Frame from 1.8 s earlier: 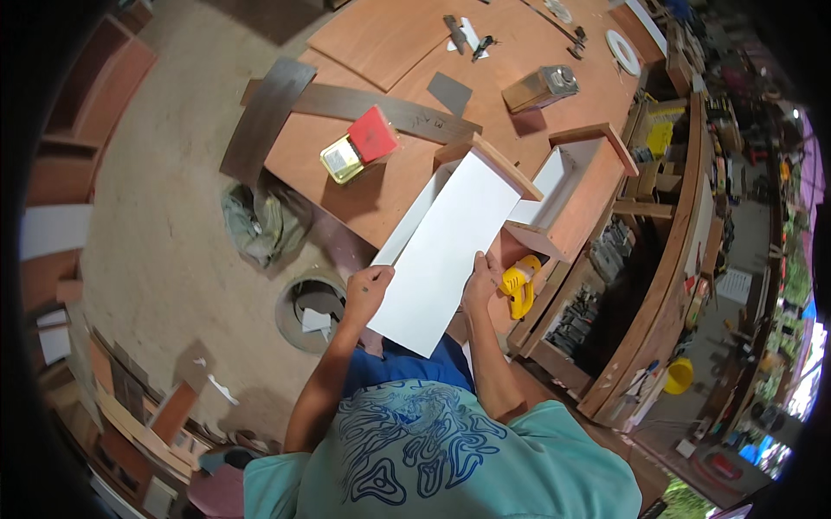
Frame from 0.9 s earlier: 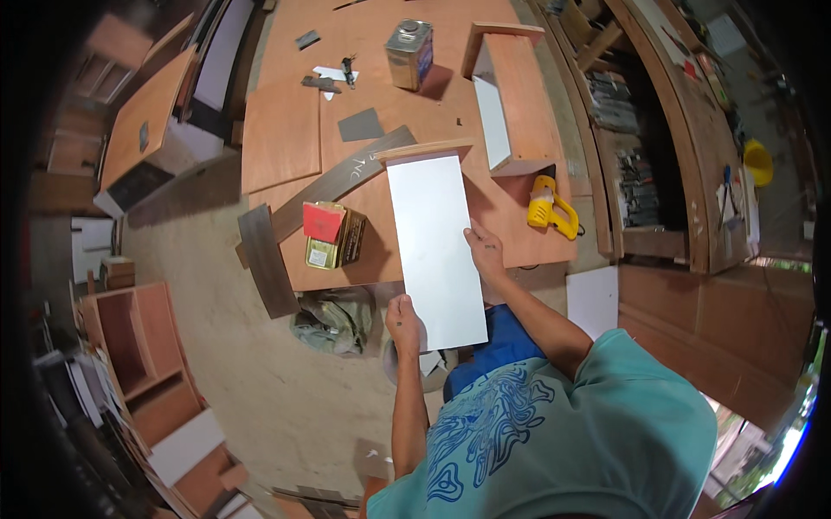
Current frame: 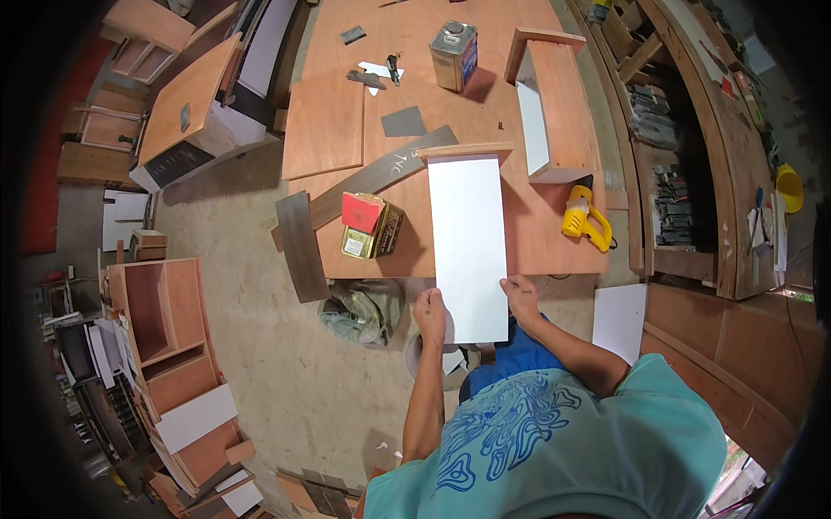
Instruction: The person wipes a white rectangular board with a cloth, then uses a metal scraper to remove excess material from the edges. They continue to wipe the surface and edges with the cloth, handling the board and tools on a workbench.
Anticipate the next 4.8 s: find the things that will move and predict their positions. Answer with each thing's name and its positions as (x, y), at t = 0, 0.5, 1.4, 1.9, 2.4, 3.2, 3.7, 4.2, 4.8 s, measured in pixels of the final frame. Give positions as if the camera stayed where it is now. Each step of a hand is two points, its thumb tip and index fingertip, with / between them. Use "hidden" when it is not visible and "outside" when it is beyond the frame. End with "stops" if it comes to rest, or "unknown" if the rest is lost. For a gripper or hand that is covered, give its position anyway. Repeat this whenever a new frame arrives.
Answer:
right hand: (502, 282)/(504, 284) (506, 273)/(505, 276) (505, 268)/(505, 272) (503, 270)/(504, 273) (503, 269)/(506, 273) (505, 268)/(507, 269) (500, 267)/(505, 267) (467, 259)/(470, 232) (452, 181)/(457, 162)

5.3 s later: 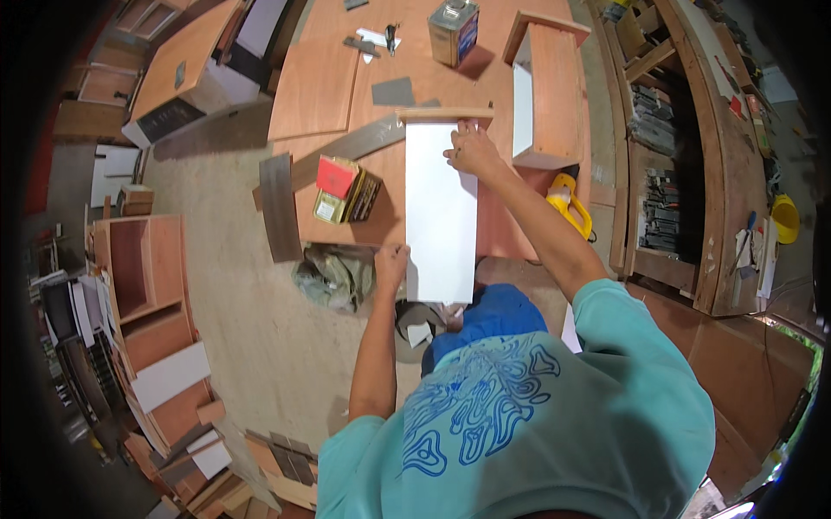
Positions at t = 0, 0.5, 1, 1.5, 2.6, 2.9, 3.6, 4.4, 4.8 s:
beige wiping cloth: hidden hidden hidden (751, 241) (751, 241) (751, 241) (755, 194) (428, 232) (448, 188)
left hand: (407, 248)/(401, 254) (402, 250)/(404, 254) (420, 279)/(418, 275) (460, 277)/(439, 256) (428, 257)/(412, 242) (449, 275)/(434, 273) (491, 310)/(476, 311) (444, 272)/(438, 259) (438, 245)/(411, 246)
right hand: (451, 157)/(456, 133) (444, 266)/(443, 222) (444, 267)/(443, 222) (545, 343)/(550, 338) (681, 280)/(684, 275) (727, 256)/(727, 256) (762, 215)/(762, 212) (429, 245)/(425, 216) (418, 213)/(408, 184)

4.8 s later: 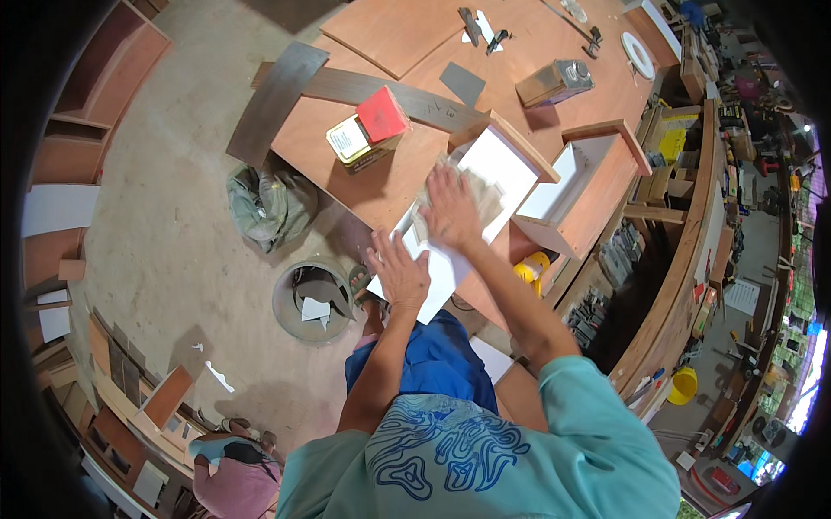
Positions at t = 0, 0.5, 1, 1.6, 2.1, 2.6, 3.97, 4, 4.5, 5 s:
beige wiping cloth: (460, 204) (456, 218) (496, 175) (530, 204) (487, 178) (491, 180) (491, 159) (492, 161) (497, 193) (487, 176)
right hand: (425, 208)/(434, 174) (423, 239)/(422, 204) (475, 171)/(487, 152) (533, 197)/(538, 187) (485, 157)/(491, 146) (484, 160)/(493, 147) (474, 163)/(482, 142) (477, 165)/(485, 145) (501, 175)/(514, 165) (477, 164)/(476, 155)

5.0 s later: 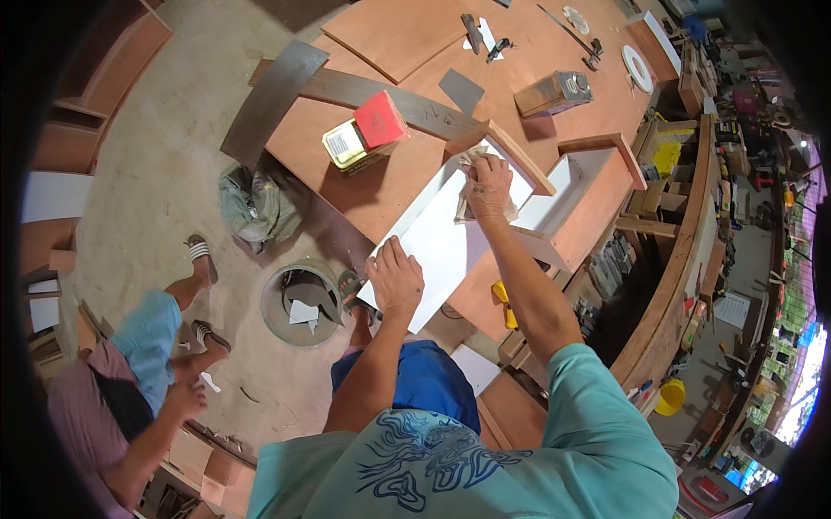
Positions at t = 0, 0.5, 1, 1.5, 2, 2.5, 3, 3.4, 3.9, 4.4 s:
beige wiping cloth: (482, 186) (467, 193) (460, 203) (464, 172) (465, 162) (465, 163) (444, 195) (485, 177) (491, 186) (480, 193)
right hand: (472, 174)/(472, 164) (452, 181)/(459, 171) (431, 197)/(438, 171) (431, 151)/(440, 144) (445, 139)/(452, 131) (446, 148)/(450, 138) (427, 182)/(432, 169) (469, 161)/(479, 144) (485, 174)/(492, 161) (476, 183)/(475, 175)

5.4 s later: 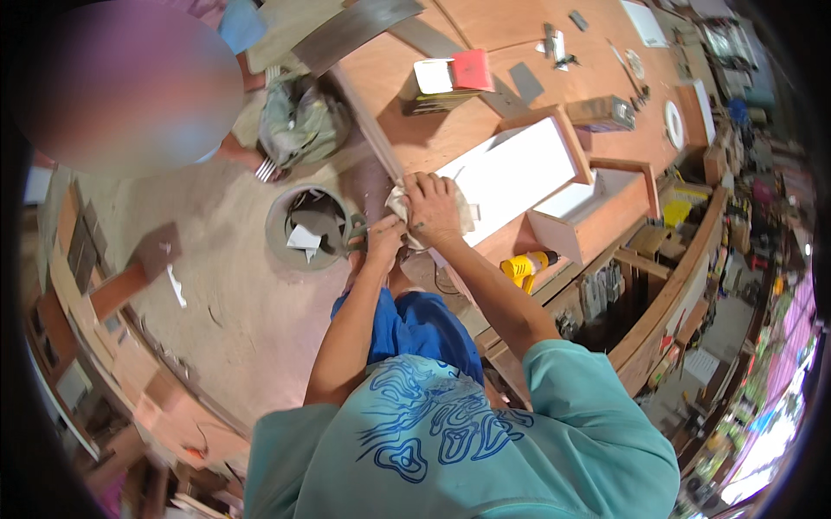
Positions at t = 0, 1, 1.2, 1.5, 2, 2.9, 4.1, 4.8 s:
beige wiping cloth: (431, 211) (482, 189) (518, 163) (521, 168) (516, 167) (521, 166) (444, 225) (446, 213)
left hand: (405, 225)/(408, 228) (457, 200)/(443, 170) (454, 209)/(443, 178) (451, 208)/(446, 176) (451, 206)/(444, 177) (447, 201)/(447, 173) (300, 218)/(289, 225) (239, 264)/(234, 268)
right hand: (406, 202)/(410, 178) (478, 178)/(505, 168) (513, 146)/(537, 140) (524, 155)/(545, 156) (519, 158)/(545, 167) (525, 150)/(547, 155) (409, 205)/(432, 182) (421, 197)/(435, 171)

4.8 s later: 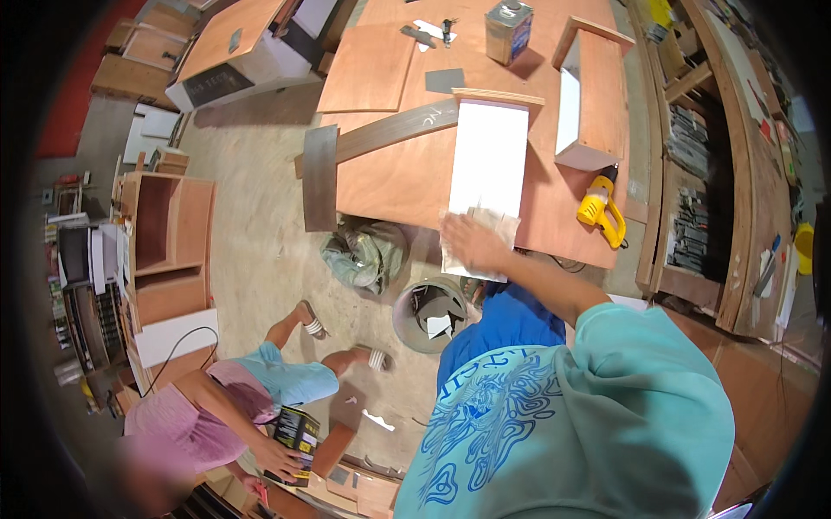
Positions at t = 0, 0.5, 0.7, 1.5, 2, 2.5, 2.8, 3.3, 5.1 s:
beige wiping cloth: (483, 239) (477, 191) (482, 139) (485, 175) (518, 238) (573, 393) (538, 388) (704, 295) (755, 214)
left hand: (390, 380)/(390, 384) (361, 357)/(361, 361) (364, 369)/(363, 375) (418, 340)/(405, 341) (442, 302)/(428, 292) (428, 254)/(417, 236) (442, 230)/(430, 208) (458, 240)/(429, 227) unknown
right hand: (456, 246)/(446, 222) (450, 207)/(450, 197) (445, 145)/(447, 137) (462, 176)/(456, 151) (531, 234)/(532, 216) (591, 389)/(589, 392) (555, 382)/(555, 385) (724, 301)/(722, 303) (746, 301)/(749, 292)

